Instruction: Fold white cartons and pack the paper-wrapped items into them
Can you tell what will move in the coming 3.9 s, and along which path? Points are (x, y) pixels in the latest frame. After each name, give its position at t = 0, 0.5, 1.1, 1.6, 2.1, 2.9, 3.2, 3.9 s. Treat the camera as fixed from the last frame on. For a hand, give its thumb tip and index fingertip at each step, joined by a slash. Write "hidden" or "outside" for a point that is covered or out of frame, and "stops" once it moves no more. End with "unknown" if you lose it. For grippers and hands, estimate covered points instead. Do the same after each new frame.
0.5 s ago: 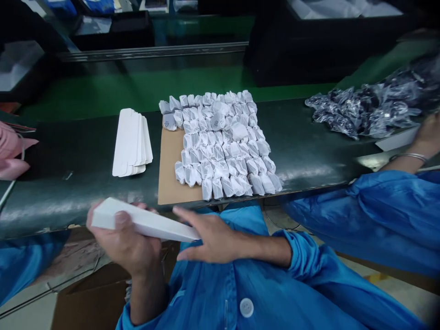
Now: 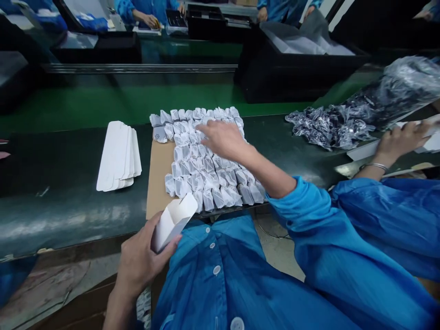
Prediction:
white carton: (172, 223) (185, 238) (182, 229) (183, 240) (186, 235) (198, 252) (192, 266) (189, 276)
paper-wrapped item: (203, 145) (201, 152) (196, 159) (198, 226) (189, 226) (209, 237) (205, 247) (206, 265)
left hand: (177, 234)/(166, 209) (191, 238)/(185, 215) (190, 230)/(191, 217) (195, 243)/(209, 242) (197, 242)/(206, 234) (211, 256)/(222, 248) (209, 259)/(198, 236) (200, 262)/(197, 239)
right hand: (198, 150)/(193, 142) (209, 153)/(201, 143) (199, 166)/(199, 157) (211, 223)/(201, 224) (202, 224)/(185, 220) (222, 239)/(208, 235) (218, 247)/(204, 242) (222, 274)/(210, 265)

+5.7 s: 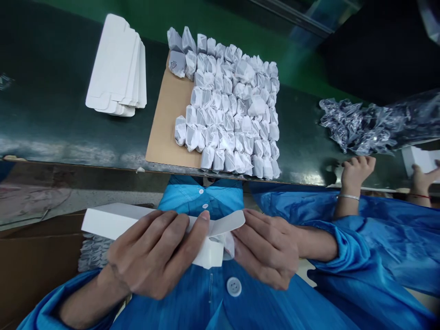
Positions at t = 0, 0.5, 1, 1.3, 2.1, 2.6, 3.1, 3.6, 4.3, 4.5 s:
white carton: (159, 233) (158, 231) (181, 229) (185, 219) (267, 174) (322, 144) (322, 144) hidden hidden hidden
paper-wrapped item: (225, 244) (221, 235) (223, 241) (215, 208) hidden hidden hidden hidden hidden hidden
white carton: (107, 62) (107, 62) (107, 62) (107, 62) (119, 49) (94, 55) (201, 168) (212, 206) (171, 168) (179, 174)
left hand: (195, 230)/(206, 217) (196, 230)/(207, 211) (214, 248)/(208, 218) (212, 222)/(204, 200) (141, 56)/outside (76, 41)/(77, 52) (181, 173)/(169, 144) (195, 202)/(193, 195) (211, 179)/(163, 140) (203, 176)/(185, 145)
right hand: (233, 252)/(227, 244) (227, 247)/(218, 231) (225, 261)/(217, 225) (215, 225)/(209, 201) unknown

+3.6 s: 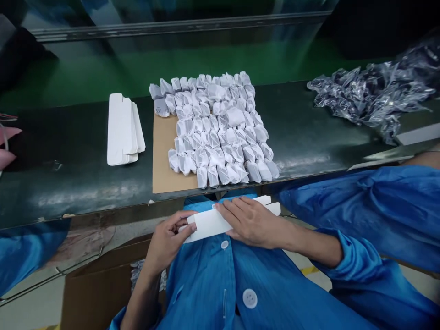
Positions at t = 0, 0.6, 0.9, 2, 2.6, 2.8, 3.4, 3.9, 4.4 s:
white carton: (223, 220) (172, 195) (179, 201) (184, 211) (174, 233) (191, 232) (188, 223) (194, 214) (196, 205)
paper-wrapped item: (202, 177) (202, 177) (202, 177) (202, 177) (202, 177) (200, 181) (219, 132) (217, 149) (219, 134)
left hand: (198, 221)/(198, 214) (195, 202)/(150, 180) (194, 198)/(170, 177) (198, 209)/(179, 181) (184, 238)/(177, 214) (195, 238)/(185, 211) (191, 230)/(180, 205) (195, 224)/(192, 206) (194, 219)/(204, 214)
right hand: (225, 228)/(216, 205) (196, 225)/(194, 196) (191, 205)/(179, 191) (188, 208)/(178, 206) (191, 231)/(188, 221) (201, 185)/(199, 185) (203, 145)/(211, 139) (227, 148)/(211, 143) (221, 147)/(211, 130)

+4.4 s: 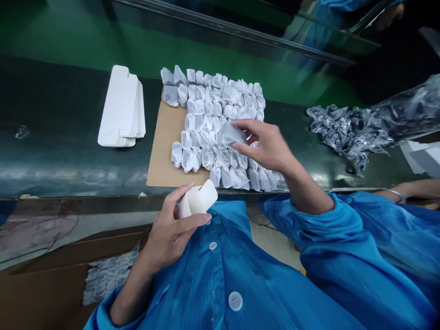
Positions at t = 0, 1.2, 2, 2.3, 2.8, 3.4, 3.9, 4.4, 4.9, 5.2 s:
white carton: (195, 204) (190, 215) (316, 145) (308, 156) (308, 156) hidden hidden hidden hidden hidden
paper-wrapped item: (232, 137) (203, 201) hidden hidden hidden hidden hidden hidden hidden hidden
white carton: (115, 105) (115, 105) (118, 106) (113, 104) (88, 71) (201, 203) (220, 220) (219, 217) (217, 190) (177, 193)
left hand: (192, 219)/(208, 216) (196, 220)/(216, 211) (122, 110)/(108, 107) (106, 100)/(102, 105) (97, 87)/(88, 90) (179, 196)/(176, 192) (195, 220)/(193, 210) (192, 216)/(189, 209) (168, 214)/(167, 196) (205, 199)/(162, 168)
right hand: (235, 150)/(228, 131) (217, 207)/(202, 188) (329, 123)/(316, 119) (295, 118)/(296, 114) (217, 165)/(204, 148) (218, 215)/(210, 185) (224, 233)/(219, 203) (226, 224)/(219, 199) (228, 206)/(234, 186) (192, 229)/(197, 188)

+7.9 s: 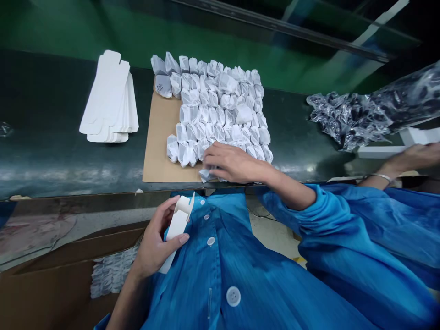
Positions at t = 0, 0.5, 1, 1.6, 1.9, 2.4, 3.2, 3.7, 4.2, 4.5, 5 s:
white carton: (177, 229) (200, 212) (207, 205) (219, 229) (216, 210) (204, 218) (203, 227) (209, 221) (238, 159) (310, 137) (322, 138)
paper-wrapped item: (206, 173) (208, 173) (213, 130) (230, 187) (239, 167) (234, 210) (228, 220) (219, 218) hidden hidden hidden
white carton: (104, 93) (104, 93) (104, 93) (104, 93) (104, 93) (104, 93) (104, 93) (104, 93) (104, 93) (106, 95) (54, 28)
left hand: (189, 229)/(179, 196) (205, 225)/(200, 193) (212, 221)/(208, 188) (215, 249)/(225, 202) (216, 225)/(213, 186) (210, 229)/(224, 225) (218, 231)/(219, 209) (216, 222)/(204, 192) (228, 168)/(215, 116) (109, 99)/(91, 93) (98, 85)/(87, 88)
right hand: (209, 168)/(208, 169) (209, 173)/(208, 172) (211, 137)/(216, 131) (234, 208)/(213, 182) (246, 177)/(226, 156) (244, 212)/(220, 203) (237, 224)/(222, 214) (217, 236)/(203, 202) (254, 154)/(253, 119) (325, 110)/(317, 100) (255, 133)/(251, 107)

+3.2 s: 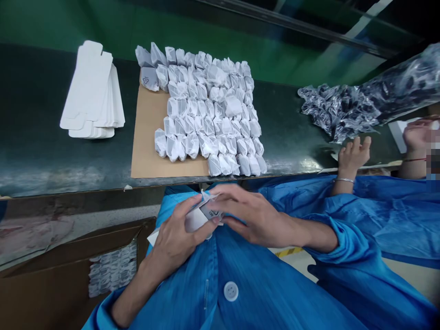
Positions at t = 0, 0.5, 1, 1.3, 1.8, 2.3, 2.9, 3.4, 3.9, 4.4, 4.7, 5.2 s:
white carton: (192, 220) (199, 214) (219, 147) (300, 128) (307, 126) (307, 126) hidden hidden hidden hidden hidden hidden
white carton: (85, 85) (85, 85) (85, 85) (89, 88) (20, 12) (201, 183) (208, 182) (171, 167) (181, 181) (188, 187) (183, 193) (146, 182)
left hand: (209, 224)/(209, 201) (208, 215)/(193, 185) (215, 159)/(195, 103) (92, 92)/(72, 86) (75, 75)/(64, 79) (166, 173)/(162, 169) (176, 180)/(174, 175) (194, 182)/(149, 146) (196, 179)/(185, 161) (201, 178)/(169, 140) (196, 179)/(184, 144) (159, 175)/(131, 158)
right hand: (225, 215)/(210, 206) (207, 229)/(193, 195) (240, 144)/(237, 108) (314, 101)/(306, 91) (241, 123)/(238, 97) (212, 191)/(198, 163) (213, 188)/(204, 167) (194, 190)/(194, 157) (209, 132)/(199, 135) (189, 161)/(191, 155) (187, 172)/(183, 165) (160, 202)/(157, 168)

